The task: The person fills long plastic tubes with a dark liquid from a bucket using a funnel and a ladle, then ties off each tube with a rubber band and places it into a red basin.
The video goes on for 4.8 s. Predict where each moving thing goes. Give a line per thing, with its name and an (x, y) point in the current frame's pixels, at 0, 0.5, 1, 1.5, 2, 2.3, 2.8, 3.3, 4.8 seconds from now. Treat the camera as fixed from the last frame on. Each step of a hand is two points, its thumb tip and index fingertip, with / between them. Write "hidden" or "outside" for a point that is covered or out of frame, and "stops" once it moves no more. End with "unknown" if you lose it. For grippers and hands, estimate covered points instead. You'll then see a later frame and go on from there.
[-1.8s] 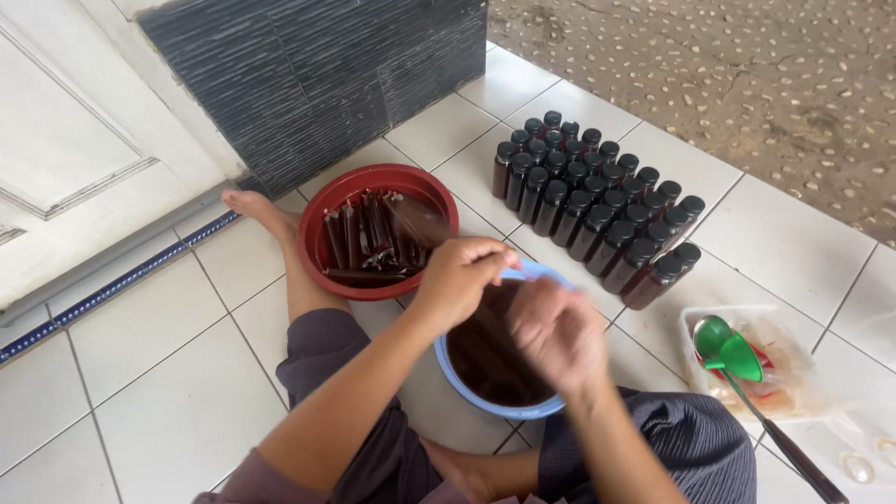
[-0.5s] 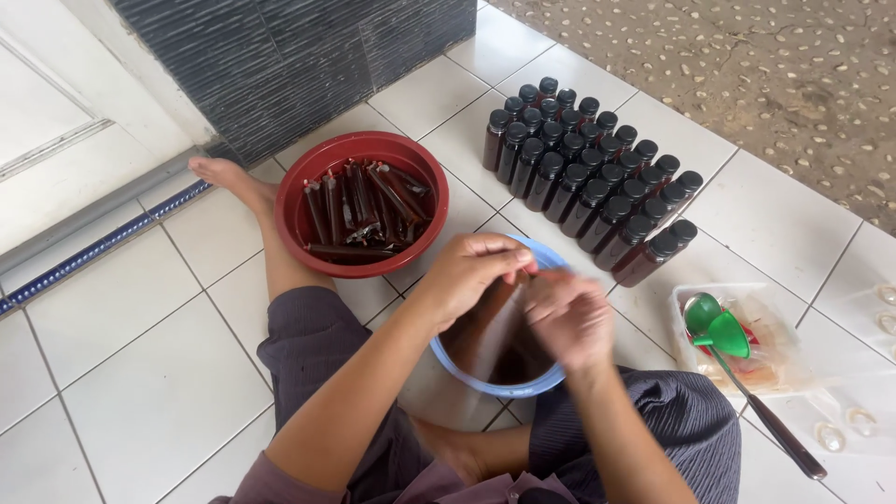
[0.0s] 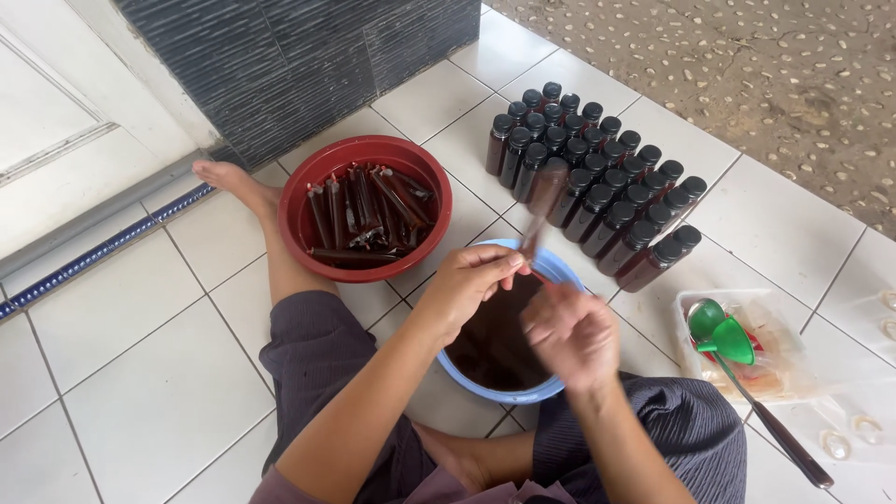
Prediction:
filled plastic tube of dark liquid: (542, 207) (564, 313) (487, 357) (491, 274) (504, 356) (513, 321) (491, 366) (483, 354) (481, 359)
red rubber band: hidden (500, 315) (503, 314) (506, 312) (500, 337) (495, 341) (491, 351) (487, 342) (493, 340)
left hand: (525, 266)/(534, 267) (505, 284)/(512, 295) (518, 304)/(524, 306) (482, 296)/(491, 298) (492, 324)/(501, 326) (490, 335)/(499, 336) (483, 329)/(492, 338) (478, 325)/(486, 339) (485, 339)/(480, 334)
right hand: (570, 302)/(576, 315) (509, 333)/(518, 354) (534, 315)/(541, 333) (535, 323)/(537, 340) (521, 343)/(513, 324) (499, 348)/(492, 348) (505, 367)/(509, 365) (486, 376)/(503, 380) (505, 345)/(505, 345)

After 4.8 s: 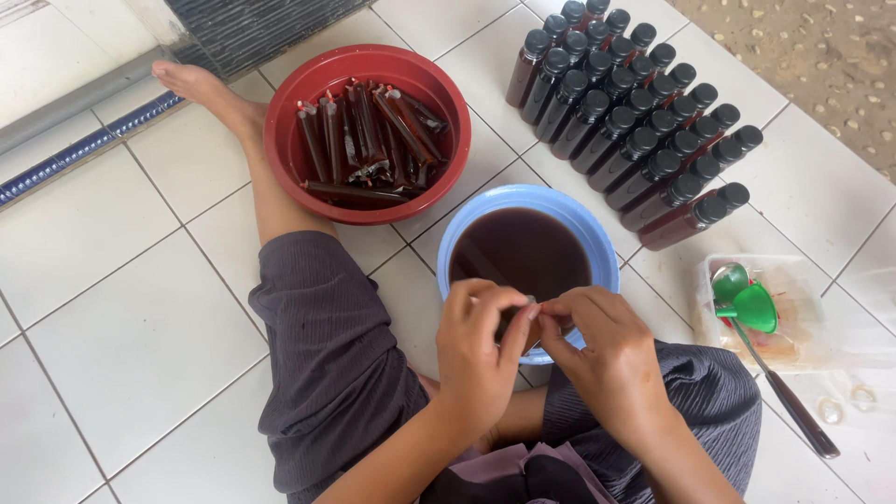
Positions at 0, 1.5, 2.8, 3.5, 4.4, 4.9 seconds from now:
filled plastic tube of dark liquid: (521, 328) (528, 317) (379, 150) (351, 129) (337, 127) (337, 127)
red rubber band: (536, 307) (555, 295) hidden hidden hidden hidden
left hand: (530, 306)/(523, 300) (560, 319)/(557, 291) (397, 180)/(391, 169) (344, 189)/(345, 207) (346, 127)/(317, 109) (433, 206)/(426, 186)
right hand: (548, 312)/(549, 312) (561, 300)/(563, 299) (514, 317)/(513, 290) (508, 311)/(501, 297) (501, 310)/(492, 300) (563, 298)/(559, 289)

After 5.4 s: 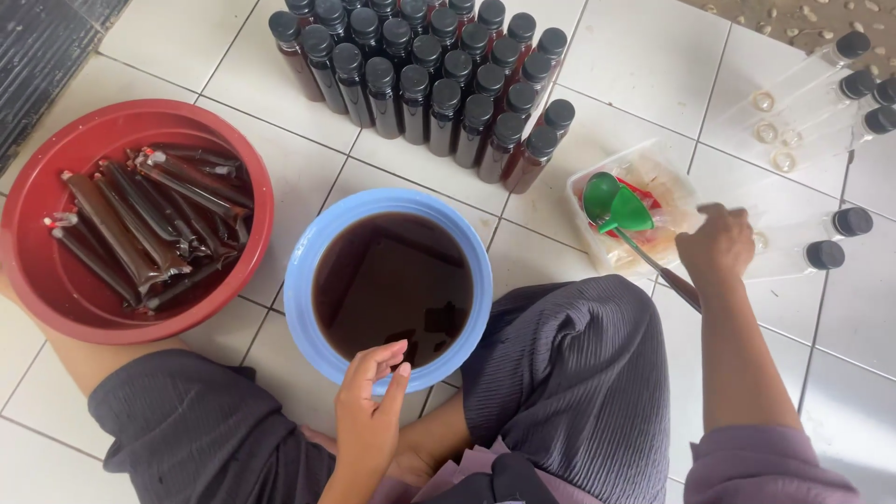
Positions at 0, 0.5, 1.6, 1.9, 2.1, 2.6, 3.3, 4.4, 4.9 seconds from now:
clear plastic tube: hidden hidden (368, 356) (384, 357) (385, 362) (384, 355) (376, 362) (379, 363) (359, 388)
green plastic funnel: (627, 211) (627, 211) (627, 211) (627, 211) (627, 209) (549, 222) (425, 329) (405, 319) (357, 311)
left hand: (401, 369)/(407, 347) (412, 383)/(416, 358) (353, 331)/(380, 312) (389, 343)/(378, 327) (394, 349)/(372, 346) (399, 357)/(371, 364) (396, 363)/(369, 367) (404, 364)/(383, 340) (357, 363)/(360, 356)
right hand: (690, 237)/(696, 217) (730, 203)/(734, 204) (454, 466)/(420, 479) (506, 354)/(488, 345) (622, 227)/(639, 200) (567, 260)/(574, 254) (437, 380)/(427, 379) (409, 374)/(412, 374) (613, 260)/(637, 229)

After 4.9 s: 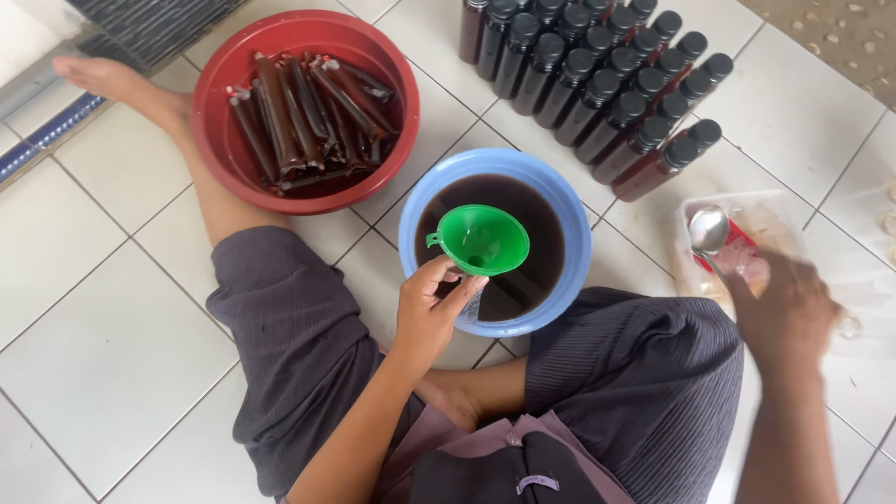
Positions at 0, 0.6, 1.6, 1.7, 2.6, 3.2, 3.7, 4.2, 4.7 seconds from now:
clear plastic tube: (472, 301) (453, 297) hidden hidden hidden hidden hidden hidden hidden
green plastic funnel: (482, 239) (449, 235) (418, 231) (419, 234) (423, 242) (413, 244) (427, 224) (454, 211) (518, 187)
metal ladle with dark handle: (731, 280) (740, 280) (501, 246) (503, 250) (537, 314) (511, 305) (578, 304) (895, 239) hidden
left hand: (479, 279)/(480, 275) (457, 270)/(461, 262) (434, 267)/(436, 250) (433, 268)/(434, 253) (430, 278)/(426, 276) (422, 278)/(419, 269) (436, 258)/(432, 243) (457, 244)/(452, 243) (505, 211)/(502, 202)
right hand: (719, 278)/(752, 257) (766, 332)/(779, 296) (552, 267)/(549, 259) (549, 282)/(548, 270) (580, 343)/(575, 329) (589, 305)/(574, 303) (667, 273)/(653, 275) outside/(863, 175) outside

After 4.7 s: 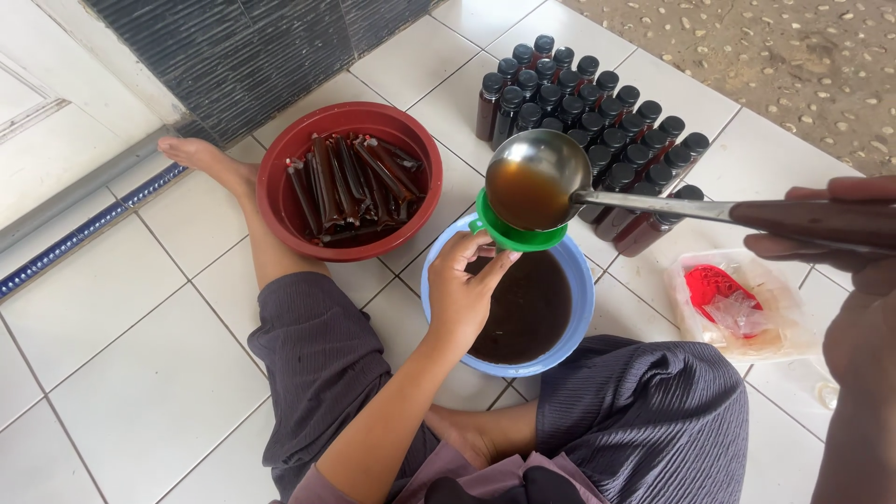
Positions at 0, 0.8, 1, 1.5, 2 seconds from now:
green plastic funnel: (518, 227) (507, 213) (505, 210) (496, 200) (490, 212)
metal ladle with dark handle: (721, 211) (684, 255) (674, 286) (678, 272) (565, 308)
left hand: (512, 252)/(509, 245) (507, 229)/(497, 232) (504, 230)/(499, 222) (489, 231)/(481, 218) (486, 238)/(474, 229)
right hand: outside/(824, 192) (830, 394)/(782, 321) (771, 435)/(749, 364) (731, 356)/(719, 354) (582, 327)/(581, 322)

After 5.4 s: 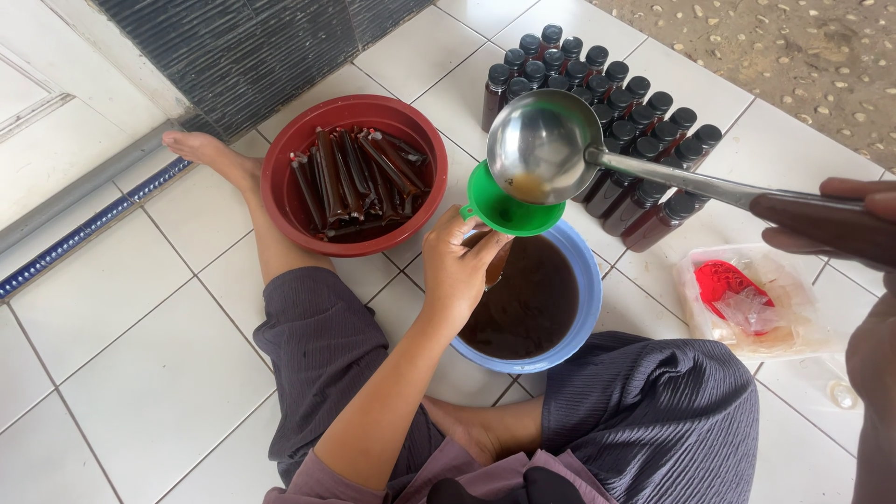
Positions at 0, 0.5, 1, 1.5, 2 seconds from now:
clear plastic tube: (496, 263) (484, 276) (488, 279) (497, 280) (500, 292)
green plastic funnel: (515, 204) (493, 213) (468, 226) (464, 232) (516, 236)
metal ladle with dark handle: (728, 195) (706, 223) (612, 309) (786, 351) (760, 322)
left hand: (507, 229)/(504, 224) (491, 244)/(488, 234) (472, 257)/(464, 243) (472, 266)/(465, 255) (505, 262)/(504, 252)
right hand: outside/(859, 192) (814, 236)/(789, 237) (612, 369)/(606, 346) (856, 385)/(828, 383) (590, 295)/(624, 217)

